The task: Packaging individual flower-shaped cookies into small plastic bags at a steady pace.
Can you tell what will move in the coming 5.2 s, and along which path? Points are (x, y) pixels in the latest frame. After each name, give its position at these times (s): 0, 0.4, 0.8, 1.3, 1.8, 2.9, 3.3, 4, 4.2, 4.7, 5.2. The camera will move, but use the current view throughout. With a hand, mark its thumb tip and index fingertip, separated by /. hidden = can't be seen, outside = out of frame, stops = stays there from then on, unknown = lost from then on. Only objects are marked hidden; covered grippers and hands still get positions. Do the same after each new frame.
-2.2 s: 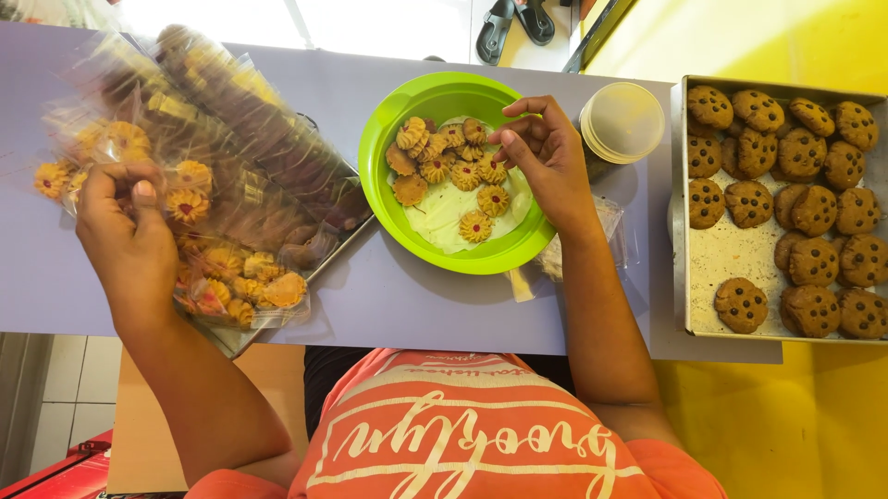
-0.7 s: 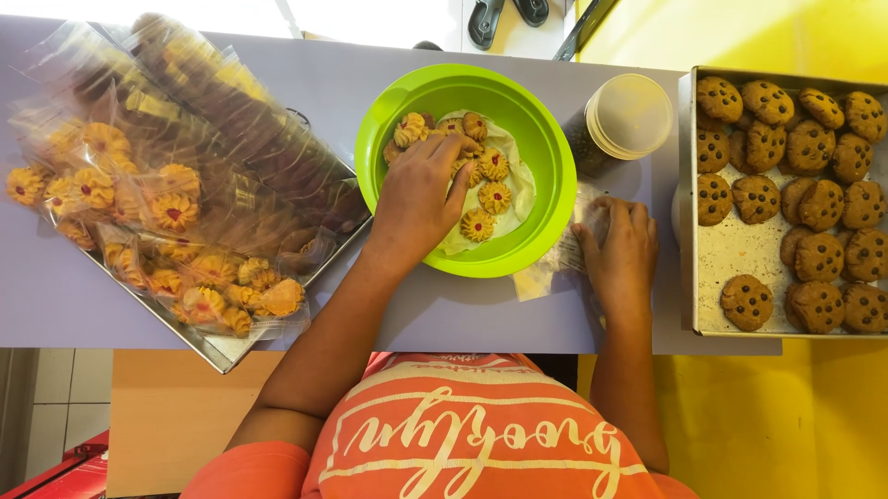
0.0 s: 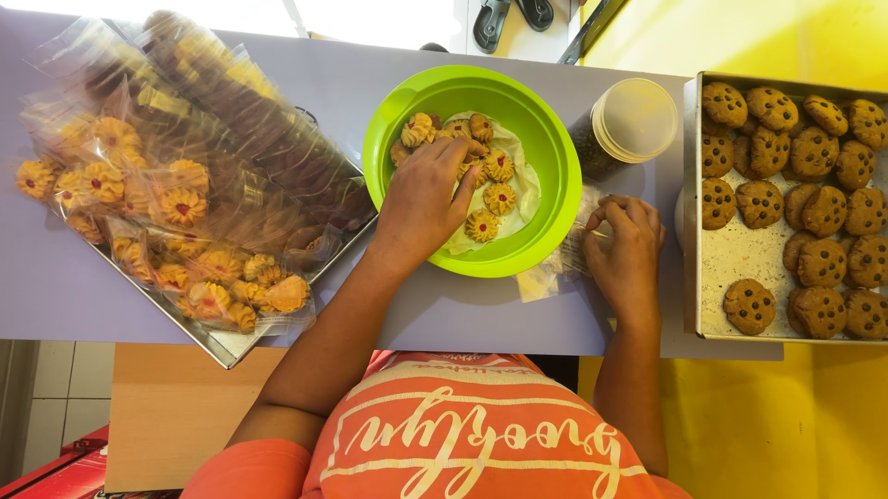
small clear plastic bag: (580, 233) (586, 233) (491, 166) (483, 152) (495, 137) (483, 152) (483, 159) (480, 150) (478, 149) (494, 142) (490, 140)
left hand: (470, 168)/(480, 150) (486, 162)/(484, 151) (514, 205)/(491, 158) (480, 162)/(471, 148) (465, 154)/(481, 149) (471, 152)/(491, 128) (477, 159)/(488, 138) (456, 139)/(475, 139) (443, 132)/(467, 122) (479, 169)/(502, 122) (483, 164)/(496, 121)
right hand: (587, 239)/(595, 235) (614, 213)/(624, 202) (486, 171)/(495, 149) (500, 142)/(502, 136) (510, 138)/(534, 117) (495, 145)/(511, 143) (491, 152)/(496, 152) (497, 146)/(495, 158) (475, 188)/(479, 157) (500, 153)/(476, 155) (521, 147)/(515, 153)

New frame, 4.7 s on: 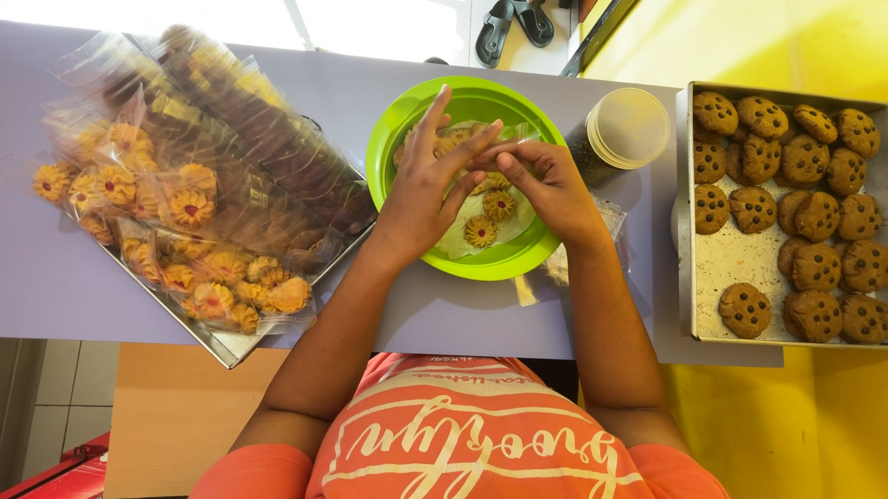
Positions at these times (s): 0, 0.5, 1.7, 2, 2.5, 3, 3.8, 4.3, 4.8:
small clear plastic bag: (491, 147) (487, 145) (434, 111) (448, 116) (456, 127) (459, 129) (475, 128) (472, 136) (473, 139)
flower-shaped cookie: hidden hidden hidden (489, 82) (514, 106) (515, 118) (511, 119) (492, 133) (501, 131)
left hand: (477, 174)/(498, 128) (481, 168)/(493, 127) (414, 126)/(419, 89) (434, 134)/(447, 95) (448, 140)/(459, 104) (450, 144)/(458, 104) (468, 158)/(458, 100) (474, 170)/(463, 102) (465, 177)/(466, 103)
right hand: (496, 157)/(474, 160) (516, 150)/(510, 157) (425, 146)/(453, 142) (487, 106)/(507, 58) (509, 132)/(541, 89) (510, 137)/(544, 99) (514, 142)/(525, 103) (506, 145)/(514, 112) (521, 136)/(530, 115)

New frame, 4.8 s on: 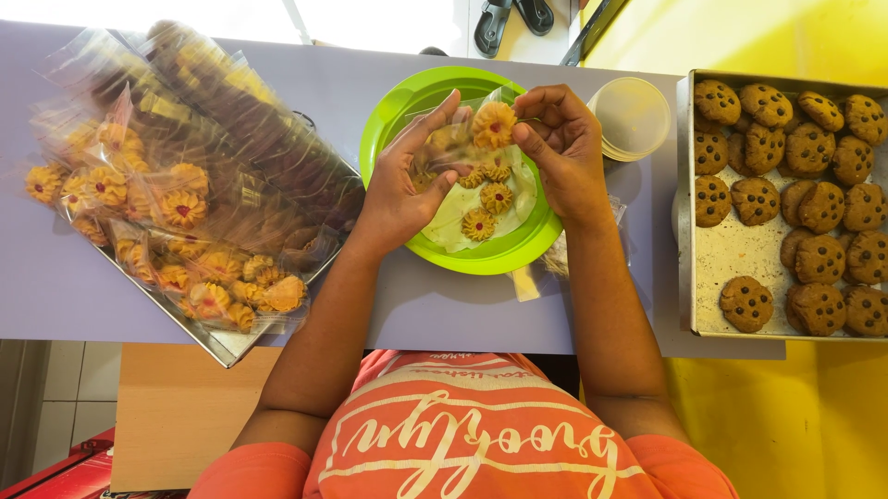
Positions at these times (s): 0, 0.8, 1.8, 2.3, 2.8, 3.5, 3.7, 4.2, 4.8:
small clear plastic bag: (465, 133) (467, 142) (474, 138) (476, 141) (474, 144) (425, 99) (424, 100) (425, 104) (460, 128)
flower-shaped cookie: (493, 125) (462, 152) (449, 152) (447, 162) (450, 158) (413, 122) (410, 123) (414, 129) (445, 153)
flower-shaped cookie: hidden hidden hidden hidden hidden hidden hidden (470, 96) (483, 118)
left hand: (458, 171)/(456, 96) (474, 175)/(458, 94) (476, 183)/(461, 89) (476, 184)/(468, 95) (467, 159)/(429, 76) (413, 122)/(370, 84) (409, 123)/(365, 85) (414, 126)/(373, 86) (452, 151)/(427, 99)
right hand: (514, 129)/(523, 107) (494, 137)/(479, 136) (474, 161)/(467, 132) (474, 168)/(462, 142) (481, 161)/(470, 141) (445, 143)/(476, 144) (421, 160)/(413, 123) (468, 119)/(469, 80) (485, 138)/(504, 104)

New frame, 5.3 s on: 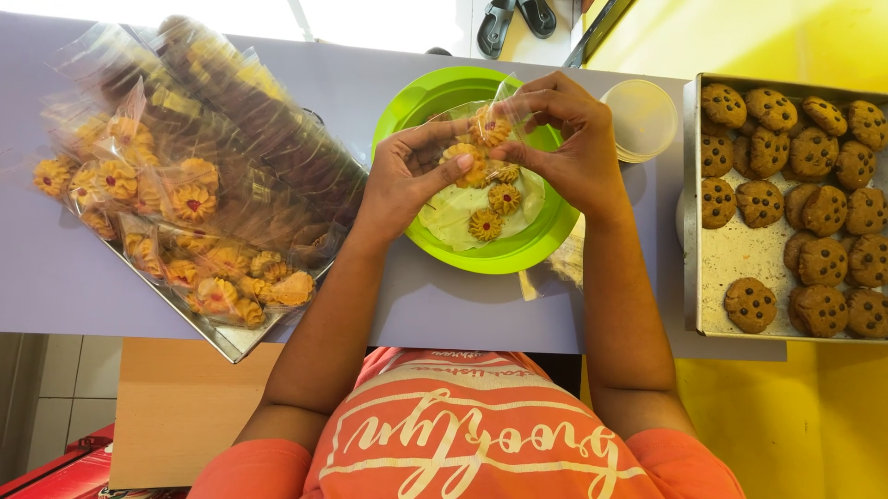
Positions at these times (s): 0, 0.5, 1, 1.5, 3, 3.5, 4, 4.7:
flower-shaped cookie: (490, 129) (477, 127) (475, 127) (462, 131) (454, 148) stops
left hand: (470, 162)/(472, 125) (471, 161)/(469, 130) (474, 160)/(473, 136) (472, 157)/(467, 105) (469, 146)/(475, 136) (461, 137)/(471, 128) (457, 137)/(456, 137) (450, 132)/(441, 138)
right hand: (490, 151)/(499, 105) (490, 138)/(502, 110) (492, 134)/(497, 109) (551, 116)/(480, 115) (494, 135)/(478, 128) (494, 134)/(491, 131) (494, 136)/(487, 137) (477, 151)/(482, 147)

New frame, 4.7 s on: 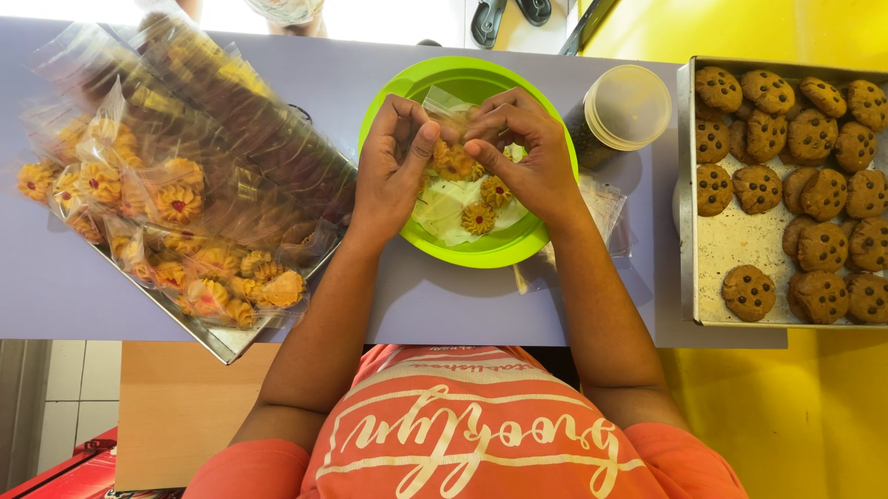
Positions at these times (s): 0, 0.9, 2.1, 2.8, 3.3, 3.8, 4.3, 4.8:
small clear plastic bag: (452, 136) (448, 137) (92, 219) (129, 208) (137, 208) stops
flower-shaped cookie: (459, 162) (445, 156) (135, 227) (146, 219) stops
flower-shaped cookie: (444, 144) (437, 132) (78, 223) (113, 206) stops
left hand: (433, 124)/(426, 130) (429, 121)/(420, 132) outside (91, 171)/(96, 165) (79, 189)/(60, 158) (436, 186)/(444, 172) (471, 172)/(475, 154) (487, 177)/(478, 159)
right hand: (464, 143)/(469, 138) (467, 133)/(490, 126) (502, 108)/(515, 82) (493, 109)/(508, 85) (478, 121)/(471, 121) (601, 120)/(594, 97) (579, 211)/(589, 193) (638, 189)/(630, 184)

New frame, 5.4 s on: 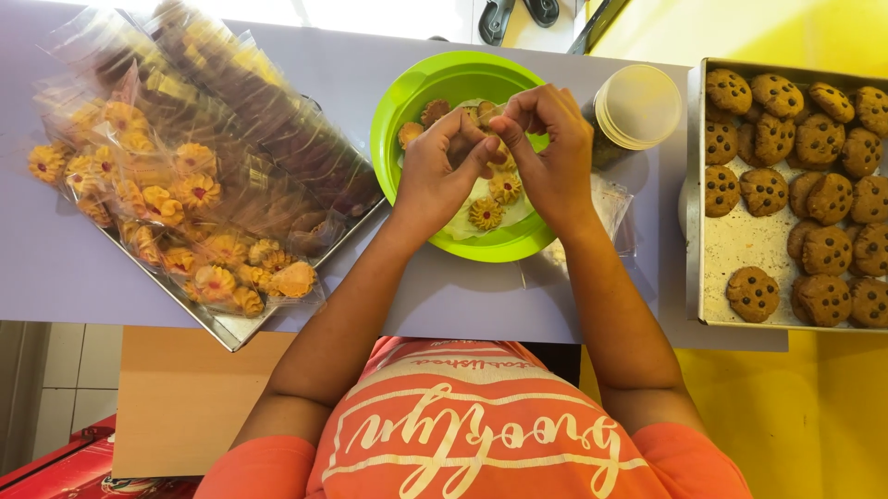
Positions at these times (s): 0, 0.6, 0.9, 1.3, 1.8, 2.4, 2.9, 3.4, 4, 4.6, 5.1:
small clear plastic bag: (488, 136) (485, 122) (488, 114) (490, 123) (490, 108) (480, 103) (482, 104) (482, 102) stops
left hand: (500, 141)/(478, 156) (471, 126)/(470, 127) (460, 121)/(440, 91) (492, 146)/(510, 109) (477, 123)/(488, 111) (463, 117)/(476, 104) (469, 120)/(475, 105) (468, 121)/(475, 104) (468, 120)/(472, 102) (455, 111)/(471, 96) (457, 114)/(473, 99)
right hand: (491, 115)/(510, 128) (482, 143)/(498, 131) (505, 117)/(500, 122) (537, 107)/(482, 130) (562, 85)/(525, 104) (523, 145)/(512, 137) (512, 137)/(505, 137) (516, 136)/(519, 142) (666, 71)/outside (502, 164)/(508, 133) (507, 159)/(512, 132)

